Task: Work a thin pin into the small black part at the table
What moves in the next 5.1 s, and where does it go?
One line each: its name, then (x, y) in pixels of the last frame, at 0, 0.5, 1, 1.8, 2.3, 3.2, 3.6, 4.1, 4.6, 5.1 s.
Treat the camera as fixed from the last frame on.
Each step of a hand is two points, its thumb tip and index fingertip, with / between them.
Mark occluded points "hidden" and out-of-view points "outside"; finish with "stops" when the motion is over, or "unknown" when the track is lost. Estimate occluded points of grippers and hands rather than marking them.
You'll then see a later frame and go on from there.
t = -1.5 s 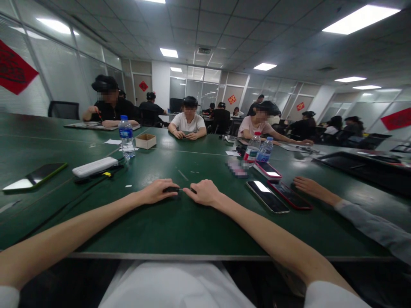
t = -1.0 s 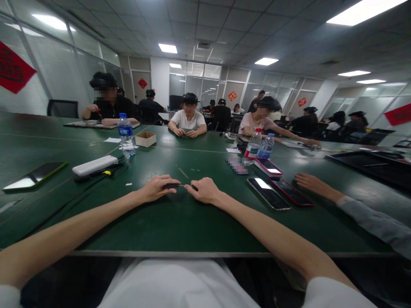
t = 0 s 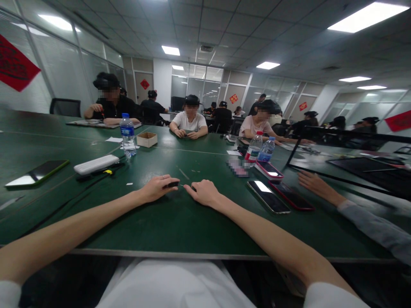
thin pin tool with black handle: (192, 188) (189, 188) (177, 199) (192, 190) (191, 190) (192, 190) (192, 191) (192, 192) (194, 186) (192, 187)
right hand: (185, 187)/(194, 191) (184, 186)/(191, 194) (175, 198)/(183, 202) (186, 190)/(193, 193) (186, 190)/(193, 193) (186, 191)/(194, 193) (186, 191)/(194, 193) (186, 192)/(194, 193) (188, 185)/(197, 189) (187, 187)/(198, 190)

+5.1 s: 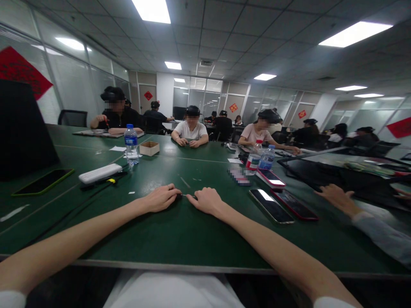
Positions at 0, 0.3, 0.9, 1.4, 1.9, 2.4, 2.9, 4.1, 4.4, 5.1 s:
thin pin tool with black handle: (192, 196) (192, 197) (192, 198) (183, 208) (192, 198) (193, 196) (192, 196) (194, 198) (194, 199) (187, 208)
right hand: (187, 196)/(198, 199) (187, 197)/(199, 199) (187, 198)/(198, 202) (177, 207)/(187, 209) (187, 198)/(197, 201) stops

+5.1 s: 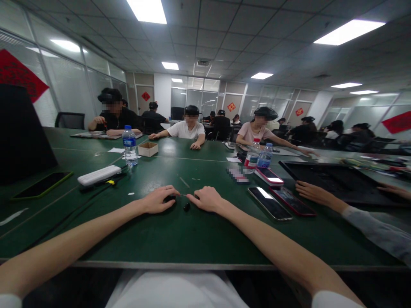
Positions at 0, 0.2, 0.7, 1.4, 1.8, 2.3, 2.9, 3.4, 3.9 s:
thin pin tool with black handle: (187, 207) (189, 208) (191, 201) (189, 198) (188, 202) (187, 205) stops
left hand: (175, 201)/(181, 196) (174, 203)/(181, 194) (176, 204)/(181, 192) (180, 204)/(183, 194) (181, 207)/(183, 198) (175, 200)/(178, 199) (170, 195)/(178, 192) (171, 198)/(177, 196) (173, 199)/(181, 195)
right hand: (188, 196)/(198, 199) (188, 202)/(191, 196) (189, 204)/(189, 199) (186, 202)/(187, 196) (185, 205)/(184, 199) (187, 207)/(183, 203) stops

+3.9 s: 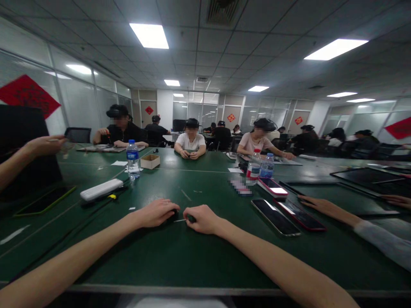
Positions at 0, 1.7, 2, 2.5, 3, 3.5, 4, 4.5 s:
small black plastic part: (172, 216) hidden (102, 180) (102, 181) (102, 180) (103, 180) (105, 179) hidden

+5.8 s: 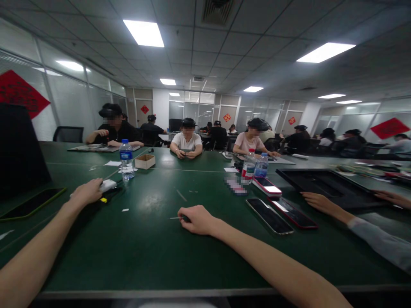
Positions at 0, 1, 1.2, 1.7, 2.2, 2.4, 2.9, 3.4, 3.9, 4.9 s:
small black plastic part: (115, 192) (116, 189) (119, 185) (146, 192) (163, 209) (164, 210) (163, 209) (164, 212) stops
left hand: (102, 190)/(104, 180) (116, 191)/(114, 188) (116, 188)/(114, 185) (144, 184)/(149, 183) (167, 212)/(172, 207) (167, 216)/(173, 207) (167, 215)/(172, 205) (168, 216)/(172, 207) (168, 220)/(172, 210) (171, 217)/(175, 206)
right hand: (183, 222)/(181, 218) (182, 223)/(179, 218) (182, 223)/(180, 218) (181, 220)/(180, 215) (178, 212)/(187, 214) stops

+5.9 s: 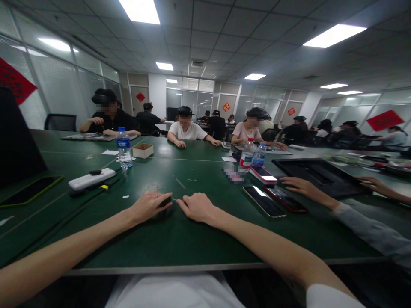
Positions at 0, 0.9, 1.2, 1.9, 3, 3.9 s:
left hand: (169, 205)/(173, 195) (172, 205)/(171, 197) (171, 206)/(166, 204) (170, 203)/(174, 189) stops

